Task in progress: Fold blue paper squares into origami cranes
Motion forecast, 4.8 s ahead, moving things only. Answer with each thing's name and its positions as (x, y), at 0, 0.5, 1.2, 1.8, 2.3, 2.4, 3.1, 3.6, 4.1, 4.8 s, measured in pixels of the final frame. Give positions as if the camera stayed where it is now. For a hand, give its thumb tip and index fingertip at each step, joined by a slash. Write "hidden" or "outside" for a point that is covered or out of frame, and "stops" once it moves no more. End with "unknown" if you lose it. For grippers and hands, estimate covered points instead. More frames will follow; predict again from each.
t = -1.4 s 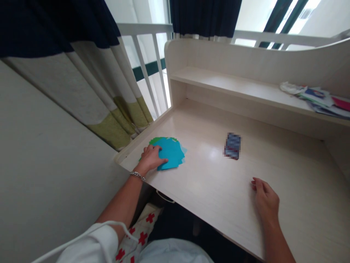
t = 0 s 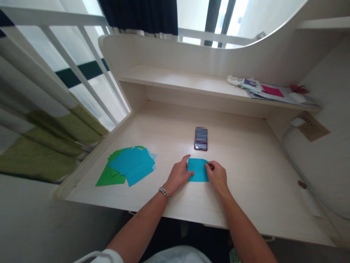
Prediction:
blue paper square: (198, 170) (198, 171) (199, 171) (198, 163) (199, 161) (199, 162) (199, 166) stops
left hand: (193, 173)/(191, 156) (192, 172)/(189, 157) (193, 170)/(194, 161) (193, 160)/(192, 159) (196, 164)/(196, 161) (196, 163)/(197, 161) (196, 163)/(197, 159) (196, 163)/(198, 158) (195, 164)/(197, 160) (195, 164)/(198, 162)
right hand: (208, 164)/(207, 166) (206, 165)/(209, 160) (207, 165)/(207, 161) (210, 163)/(206, 158) (204, 166)/(204, 163) stops

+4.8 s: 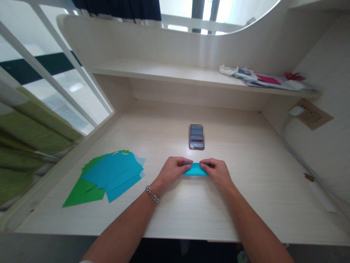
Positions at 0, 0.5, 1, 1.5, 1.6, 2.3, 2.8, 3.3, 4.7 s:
blue paper square: (195, 169) (195, 170) (194, 174) (197, 170) (196, 171) (196, 172) (196, 172) (198, 168) (195, 159)
left hand: (191, 167)/(194, 163) (193, 166)/(194, 168) (197, 168)/(197, 171) (202, 165)/(200, 169) (202, 166)/(199, 170) (201, 166)/(200, 170) (200, 164)/(198, 171) (199, 160)/(199, 166) (194, 155)/(195, 156)
right hand: (202, 165)/(200, 163) (201, 165)/(201, 157) (202, 165)/(200, 165) (203, 158)/(201, 157) (203, 159)/(201, 157) (203, 161)/(201, 159) (203, 159)/(200, 161) (203, 157)/(205, 152) (197, 157)/(199, 163)

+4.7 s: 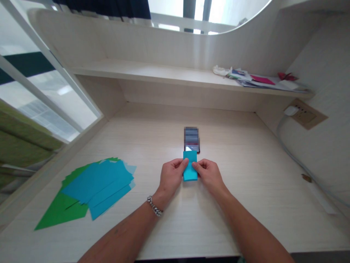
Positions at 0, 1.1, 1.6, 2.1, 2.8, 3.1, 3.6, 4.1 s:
blue paper square: (190, 166) (187, 164) (188, 162) (188, 162) (193, 177) (192, 179) (185, 164) (190, 170)
left hand: (189, 161)/(190, 162) (186, 158)/(188, 163) (186, 158)/(188, 159) (192, 167)/(191, 160) (192, 167)/(191, 166) (191, 164)/(190, 165) (179, 155)/(177, 154) (183, 161)/(183, 164)
right hand: (193, 164)/(195, 169) (189, 171)/(193, 174) (190, 173)/(195, 174) (193, 166)/(196, 171) (193, 168)/(195, 172) (194, 170)/(193, 173) (201, 162)/(200, 165) (197, 165)/(198, 166)

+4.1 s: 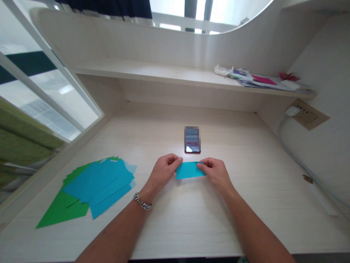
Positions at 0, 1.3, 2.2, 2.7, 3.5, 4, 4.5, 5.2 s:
blue paper square: (190, 169) (185, 177) stops
left hand: (183, 160)/(183, 164) (190, 169)/(192, 164) (189, 173)/(194, 171) (189, 173)/(194, 171) (192, 172)/(193, 169) (189, 171)/(192, 169) (191, 168)/(192, 170) (191, 169)/(191, 171)
right hand: (197, 165)/(198, 166) (196, 168)/(194, 165) stops

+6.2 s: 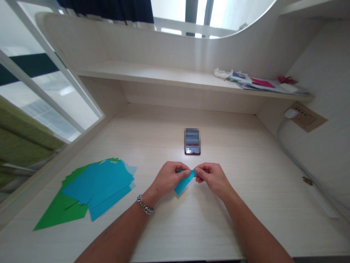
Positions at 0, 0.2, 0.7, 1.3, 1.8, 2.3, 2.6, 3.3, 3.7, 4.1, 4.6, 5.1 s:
blue paper square: (184, 182) (184, 183) (186, 181) (185, 182) (185, 181) (186, 181) (186, 182) (185, 178) (184, 179) (185, 173) (191, 170) (189, 175)
left hand: (191, 172)/(191, 174) (192, 173)/(192, 174) (191, 175)/(193, 172) (191, 169)/(192, 174) (192, 173)/(193, 175) (191, 172)/(192, 174) (191, 172)/(191, 175) (188, 169)/(188, 173) (188, 170)/(187, 174) (189, 172)/(191, 158) (189, 169)/(189, 167) (187, 170)/(190, 166)
right hand: (194, 169)/(194, 173) (193, 171)/(192, 173) (194, 170)/(194, 171) (194, 171)/(193, 172) (193, 172)/(193, 174) (194, 173)/(193, 174) (194, 173)/(194, 176) (197, 170)/(199, 175) (194, 172)/(197, 179) (198, 169)/(200, 178) (201, 162)/(196, 165) (197, 172)/(192, 173)

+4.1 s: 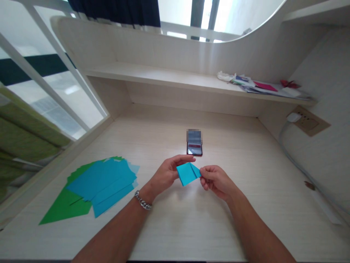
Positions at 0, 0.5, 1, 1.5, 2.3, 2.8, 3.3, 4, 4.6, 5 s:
blue paper square: (188, 173) (193, 171) (191, 176) (189, 177) (189, 179) (188, 179) (188, 178) (187, 179) stops
left hand: (191, 172)/(193, 159) (191, 170)/(191, 168) (189, 171)/(192, 166) (189, 169)/(191, 167) (189, 170)/(193, 169) (192, 170)/(193, 169) (192, 170)/(192, 168) (194, 171)/(194, 171) stops
right hand: (200, 170)/(202, 179) (203, 163)/(198, 166) (199, 173)/(194, 173) (202, 175)/(197, 168) (195, 174)/(193, 171) (194, 175)/(192, 169) (195, 173)/(193, 170) (197, 174)/(196, 168) (200, 170)/(198, 169) (197, 173)/(196, 174)

